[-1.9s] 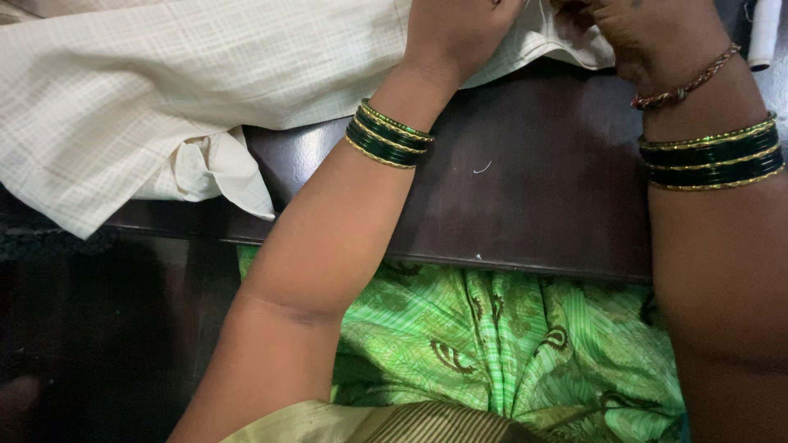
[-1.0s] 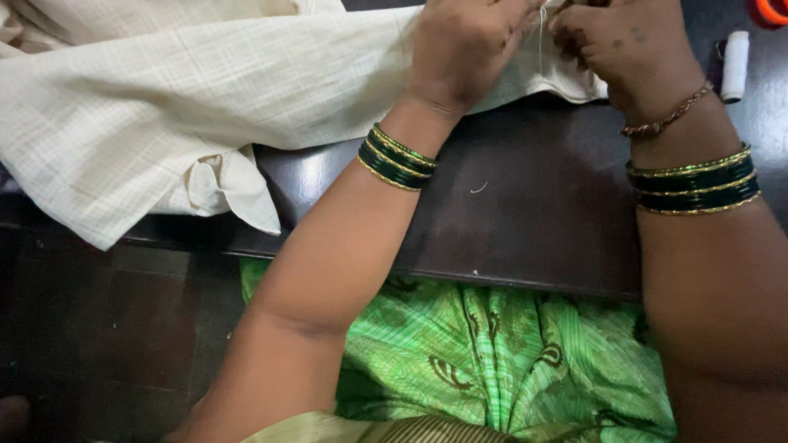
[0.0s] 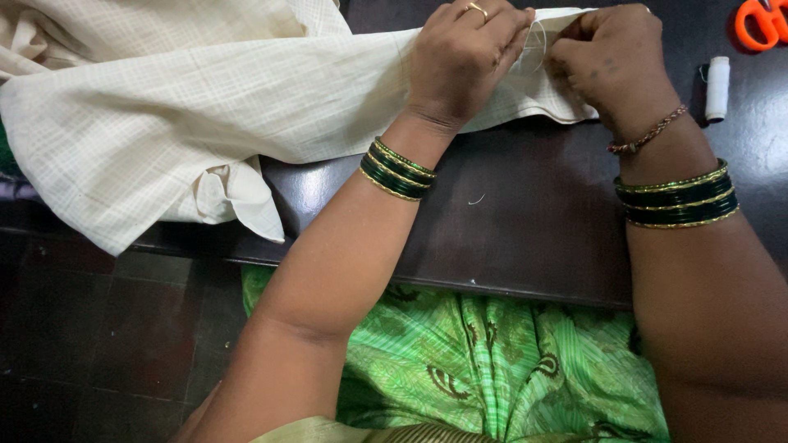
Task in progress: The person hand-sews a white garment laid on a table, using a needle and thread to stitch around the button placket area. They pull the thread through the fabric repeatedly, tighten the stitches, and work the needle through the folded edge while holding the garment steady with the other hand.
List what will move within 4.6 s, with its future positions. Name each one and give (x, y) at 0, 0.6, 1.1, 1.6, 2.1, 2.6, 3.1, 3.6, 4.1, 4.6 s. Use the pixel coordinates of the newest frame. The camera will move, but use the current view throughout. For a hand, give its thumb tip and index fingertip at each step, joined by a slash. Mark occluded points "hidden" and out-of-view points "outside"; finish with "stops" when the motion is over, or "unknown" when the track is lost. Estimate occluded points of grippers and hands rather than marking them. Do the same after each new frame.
left hand: (533, 24)/(517, 29) (531, 27)/(526, 24) (531, 31)/(535, 19) (530, 34)/(533, 19) (530, 32)/(531, 18) (530, 28)/(526, 19) (532, 26)/(524, 21) (532, 23)/(522, 22) (533, 20)/(517, 24) (529, 19)/(521, 15)
right hand: (553, 55)/(557, 54) (563, 48)/(550, 32) (533, 36)/(528, 32) (533, 37)/(530, 42) (542, 36)/(536, 43) (542, 36)/(537, 44) (541, 40)/(539, 42) (540, 42)/(542, 43) (546, 49)/(549, 44) (548, 54)/(554, 48)

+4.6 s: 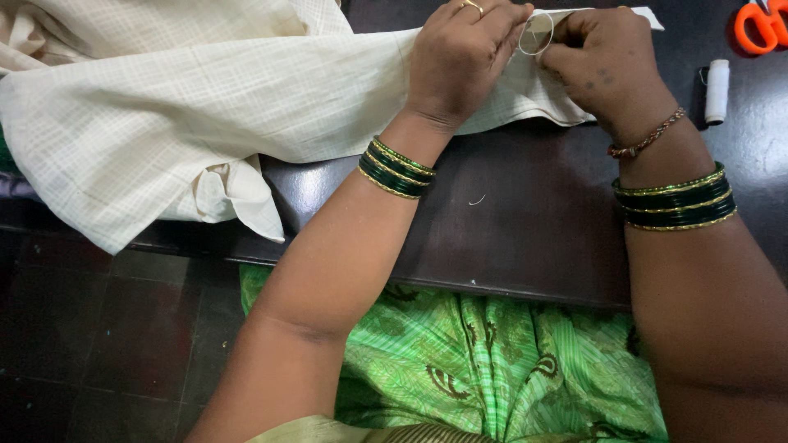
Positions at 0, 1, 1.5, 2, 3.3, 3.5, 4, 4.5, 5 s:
right hand: (547, 55)/(553, 48) (529, 68)/(551, 54) (530, 43)/(536, 30) (533, 38)/(540, 31) (539, 33)/(545, 27) (543, 34)/(550, 34) (549, 41)/(553, 40) (559, 49)/(558, 48) (548, 48)/(558, 33)

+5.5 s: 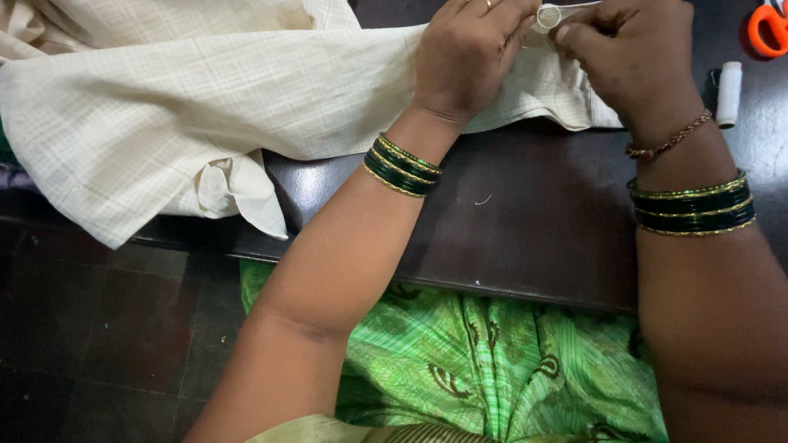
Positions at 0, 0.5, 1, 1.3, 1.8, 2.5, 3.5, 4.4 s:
white garment: (268, 92) (270, 93) (269, 94) (269, 93) (269, 93) (267, 93) (261, 94) (259, 74)
needle with white thread: (552, 23) (554, 22) (552, 22) (552, 22) (551, 20) (549, 32) (538, 42) (547, 34)
left hand: (535, 19)/(532, 5) (536, 21)/(534, 6) (537, 23)/(536, 6) (532, 24)/(535, 5) (535, 20)/(534, 6) (537, 16)/(534, 6) (534, 25)/(531, 16) (535, 2)/outside
right hand: (568, 30)/(567, 33) (541, 36)/(544, 24) (544, 28)/(555, 29) (544, 28)/(555, 33) (555, 40)/(556, 40) (568, 49)/(565, 42) (538, 48)/(550, 45) (544, 47)/(557, 44)

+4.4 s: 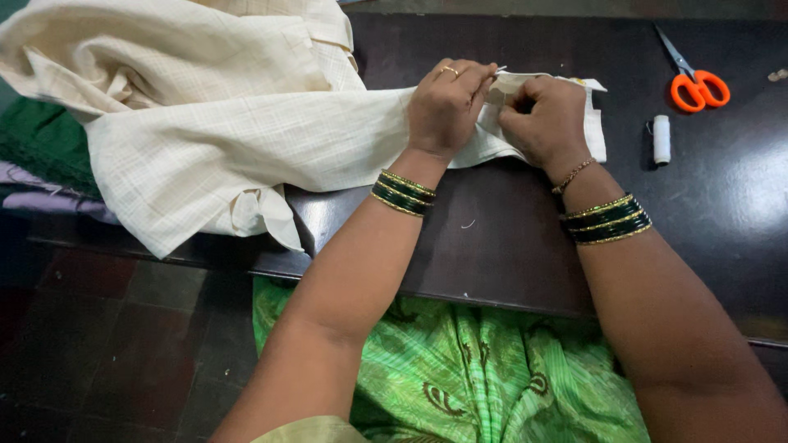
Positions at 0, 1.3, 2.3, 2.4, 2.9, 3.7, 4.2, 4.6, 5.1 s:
needle with white thread: (505, 98) (525, 90) (531, 92) (532, 91) (527, 90) (506, 77) (505, 80) (507, 85) (505, 88)
left hand: (491, 79)/(491, 70) (499, 75)/(497, 66) (496, 76)/(499, 65) (497, 75)/(499, 65) (499, 74)/(501, 68) (501, 69)/(498, 58) (498, 65)/(497, 56) (499, 64)/(495, 57) (491, 65)/(490, 60)
right hand: (504, 108)/(514, 106) (497, 87)/(507, 79) (509, 85)/(511, 84) (513, 86)/(513, 82) (500, 88)/(510, 76) (508, 83)/(513, 85) (505, 86)/(514, 91) (516, 93)/(523, 101) (515, 101)/(521, 108)

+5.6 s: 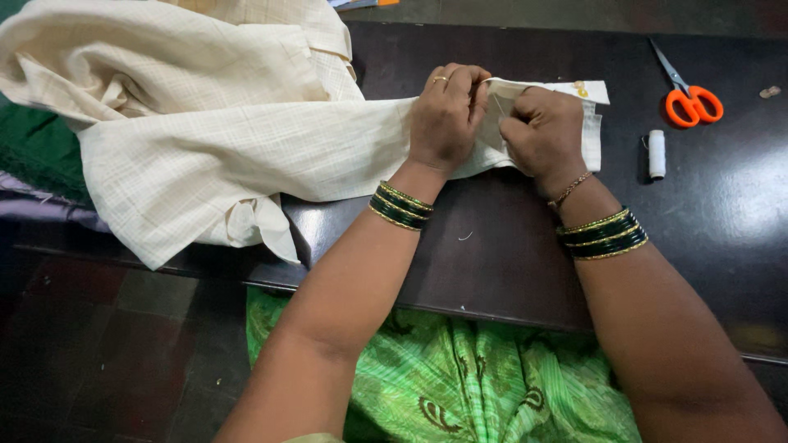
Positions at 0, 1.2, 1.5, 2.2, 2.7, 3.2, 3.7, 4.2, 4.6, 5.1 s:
left hand: (485, 83)/(482, 78) (500, 97)/(497, 89) (495, 95)/(496, 85) (505, 107)/(499, 90) (496, 100)/(497, 90) (497, 103)/(496, 98) (500, 98)/(500, 96) (497, 92)/(495, 97) (502, 100)/(499, 96) (507, 105)/(502, 108)
right hand: (510, 117)/(514, 124) (507, 95)/(515, 103) (506, 97)/(512, 101) (525, 86)/(518, 101) (526, 84)/(519, 98) (527, 84)/(518, 98) (530, 82)/(522, 101) (523, 90)/(523, 102) (517, 91)/(525, 104) (542, 74)/(544, 90)

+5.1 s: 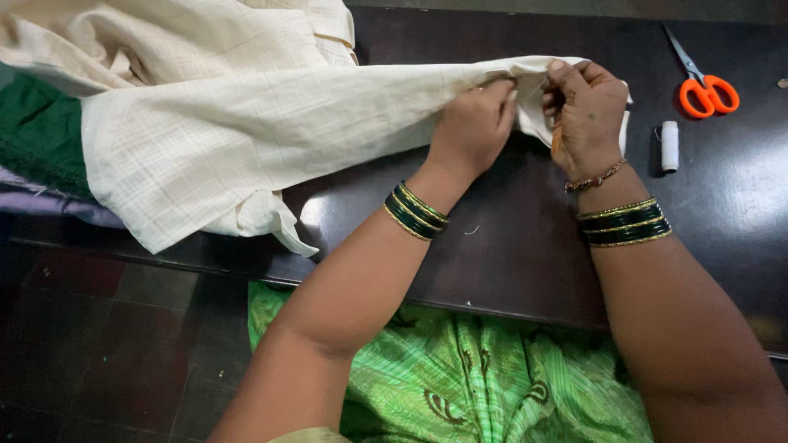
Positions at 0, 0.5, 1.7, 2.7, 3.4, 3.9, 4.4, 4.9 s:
needle with white thread: hidden hidden hidden (518, 89) (517, 98) (517, 94) (516, 96) (529, 105)
left hand: (518, 94)/(512, 98) (508, 74)/(523, 91) (505, 82)/(514, 86) stops
right hand: (555, 64)/(556, 80) (536, 72)/(538, 82) (526, 79)/(530, 81) (531, 75)/(531, 80) (525, 84)/(523, 90) (525, 81)/(522, 88) (526, 85)/(524, 93) (538, 94)/(531, 84)

